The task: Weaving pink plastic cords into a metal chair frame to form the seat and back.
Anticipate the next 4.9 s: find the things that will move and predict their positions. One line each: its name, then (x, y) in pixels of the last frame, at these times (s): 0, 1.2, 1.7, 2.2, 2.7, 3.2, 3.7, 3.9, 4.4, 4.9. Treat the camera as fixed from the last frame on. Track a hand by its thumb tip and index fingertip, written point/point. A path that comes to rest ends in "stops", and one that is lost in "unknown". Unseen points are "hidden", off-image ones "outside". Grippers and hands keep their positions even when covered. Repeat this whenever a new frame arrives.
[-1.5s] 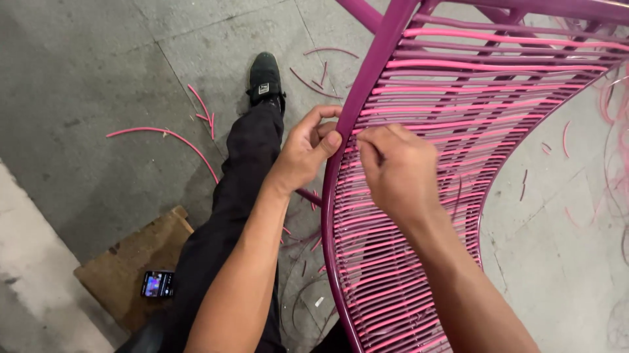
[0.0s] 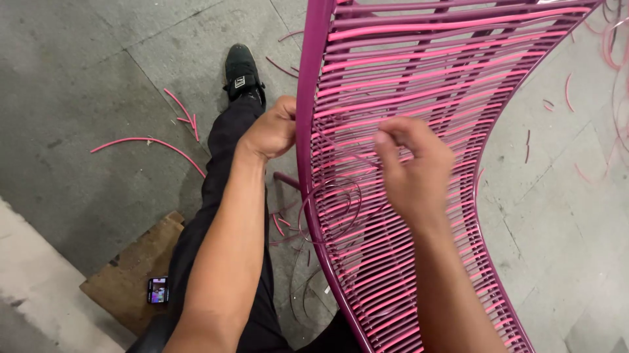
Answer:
purple metal chair with pink woven cords: (398, 167) (399, 150) (397, 176) (396, 178) (400, 167) (411, 165) (392, 167) (390, 166) (385, 162) (394, 155)
long purple plastic cord: (344, 191) (346, 159) (345, 152) (344, 145) (344, 140) (349, 184) (340, 186) (336, 175) (324, 184) (340, 176)
left hand: (318, 128)/(327, 121) (312, 101)/(302, 86) (310, 84)/(305, 70) (308, 93)/(310, 86) (305, 96)/(309, 88) (310, 105)/(312, 88) (289, 97)/(304, 82) (300, 102)/(307, 74) (304, 103)/(312, 80) (321, 83)/(333, 81)
right hand: (379, 134)/(384, 125) (349, 145)/(345, 162) unknown

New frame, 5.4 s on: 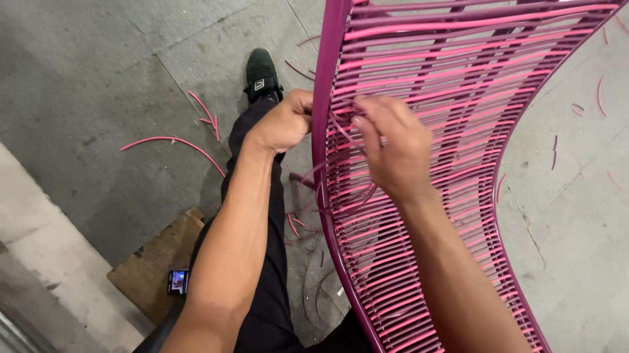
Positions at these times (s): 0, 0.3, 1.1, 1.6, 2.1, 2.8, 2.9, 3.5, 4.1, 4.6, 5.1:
purple metal chair with pink woven cords: (413, 167) (416, 166) (407, 175) (410, 178) (410, 175) (395, 158) (390, 161) (393, 161) (408, 159) (413, 158) (414, 154)
long purple plastic cord: (354, 176) (351, 161) (365, 145) (397, 147) (421, 148) (351, 163) (350, 160) (342, 118) (349, 165) (354, 162) (353, 144)
left hand: (331, 126)/(345, 115) (311, 86)/(325, 66) (323, 96)/(321, 83) (322, 79)/(318, 63) (319, 93)/(326, 80) (313, 90)/(323, 75) (310, 92)/(322, 74) (319, 91)/(328, 75) (335, 91)/(348, 84) (318, 79)/(341, 72) (316, 78)/(338, 67)
right hand: (364, 115)/(366, 102) (375, 124)/(382, 122) (387, 143)/(379, 163) unknown

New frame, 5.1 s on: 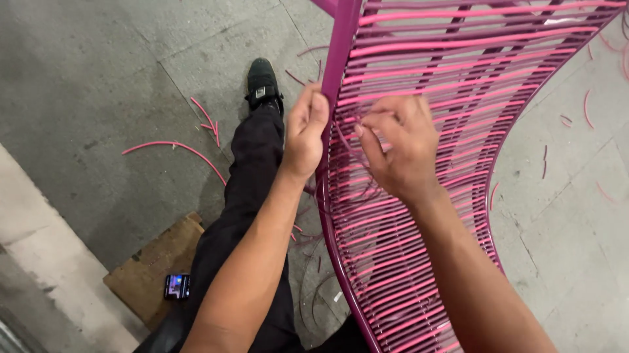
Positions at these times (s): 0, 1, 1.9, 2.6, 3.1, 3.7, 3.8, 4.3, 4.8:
purple metal chair with pink woven cords: (413, 172) (420, 182) (448, 206) (437, 196) (429, 199) (429, 199) (432, 200) (444, 209) (447, 212)
long purple plastic cord: (354, 162) (391, 149) (447, 165) (334, 231) (339, 232) (350, 226) (347, 224) (336, 230) (399, 199)
left hand: (318, 98)/(339, 87) (331, 92)/(330, 83) (324, 156)/(318, 139) (323, 168)/(322, 147) (318, 164)/(321, 145) (328, 139)/(337, 130) (323, 131)/(343, 125) (328, 170)/(340, 163) (342, 154)/(331, 131)
right hand: (360, 127)/(366, 123) (461, 171)/(432, 191) (585, 259)/(576, 251) (352, 216)/(337, 209) (344, 166)/(356, 155) (421, 160)/(431, 138) (423, 167)/(425, 156) (360, 158)/(368, 155) (409, 219)/(420, 247)

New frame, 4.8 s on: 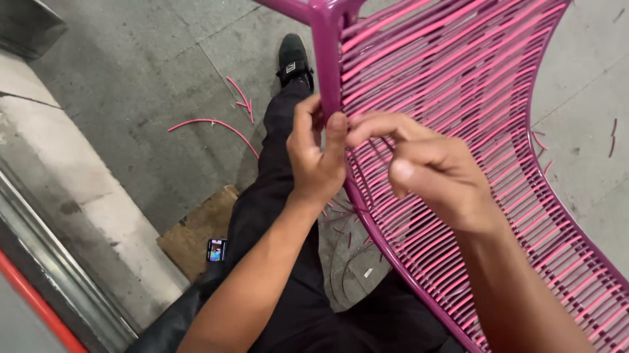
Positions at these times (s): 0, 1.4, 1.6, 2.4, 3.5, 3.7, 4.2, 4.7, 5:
purple metal chair with pink woven cords: (452, 176) (446, 165) (440, 169) (441, 180) (419, 153) (417, 154) (442, 173) (460, 181) (459, 178)
long purple plastic cord: (381, 152) hidden (466, 143) (333, 227) (334, 176) (333, 180) (363, 181) (354, 194) (352, 193)
left hand: (340, 118)/(334, 98) (321, 98)/(312, 85) (325, 115)/(317, 98) (327, 121)/(322, 104) (311, 116)/(317, 84) (317, 116)/(321, 97) (342, 103)/(348, 93) (334, 130)/(345, 116) (314, 98)/(336, 94)

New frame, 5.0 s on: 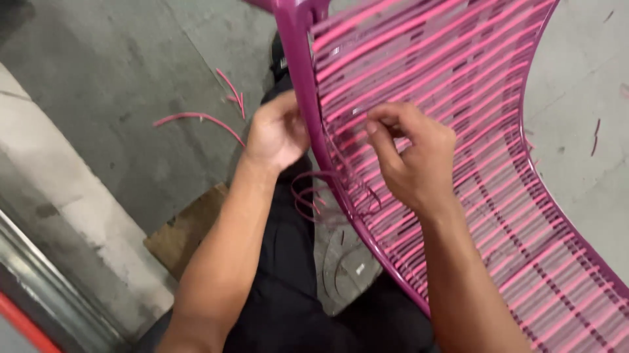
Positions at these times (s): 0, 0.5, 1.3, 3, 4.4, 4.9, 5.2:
purple metal chair with pink woven cords: (442, 176) (441, 170) (434, 171) (440, 146) (381, 139) (392, 136) (400, 136)
long purple plastic cord: (336, 191) (335, 179) (364, 125) (430, 147) (333, 98) (328, 99) (322, 175)
left hand: (297, 94)/(319, 90) (325, 99)/(340, 94) (314, 94)/(319, 94) (324, 11)/(336, 21) (308, 76)/(319, 56) (311, 76)/(318, 63) (324, 67)/(333, 55)
right hand: (370, 120)/(371, 114) (356, 110)/(361, 96) (420, 165)/(390, 177) (557, 189)/(553, 162) (320, 79)/(331, 77) (306, 78)/(318, 64) (394, 74)/(404, 65)

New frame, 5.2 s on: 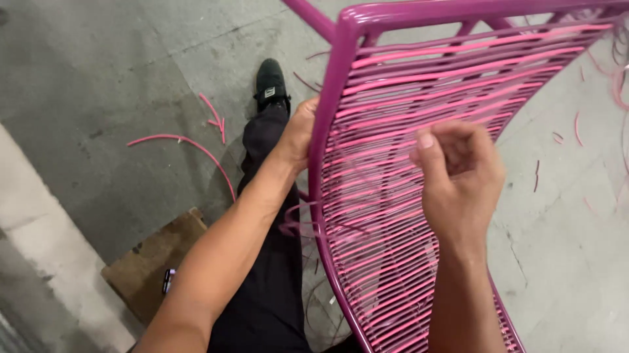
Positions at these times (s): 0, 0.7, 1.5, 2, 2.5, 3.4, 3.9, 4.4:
purple metal chair with pink woven cords: (408, 186) (430, 195) (429, 196) (428, 199) (433, 201) (439, 204) (422, 209) (423, 198)
long purple plastic cord: (329, 216) (331, 209) (338, 212) (337, 224) (336, 204) (436, 176) (419, 154) (372, 156)
left hand: (342, 113)/(351, 104) (340, 128)/(354, 123) (343, 106)/(361, 113) (338, 106)/(357, 114) (341, 104)/(356, 103) (359, 96)/(352, 82) (341, 88)/(336, 81) (331, 109)/(333, 100)
right hand: (423, 139)/(432, 132) (405, 145)/(410, 138) (394, 147)/(398, 141) (397, 142)/(402, 137) (383, 148)/(390, 144) (540, 257)/(506, 277) (587, 291)/(605, 285) (384, 166)/(377, 164)

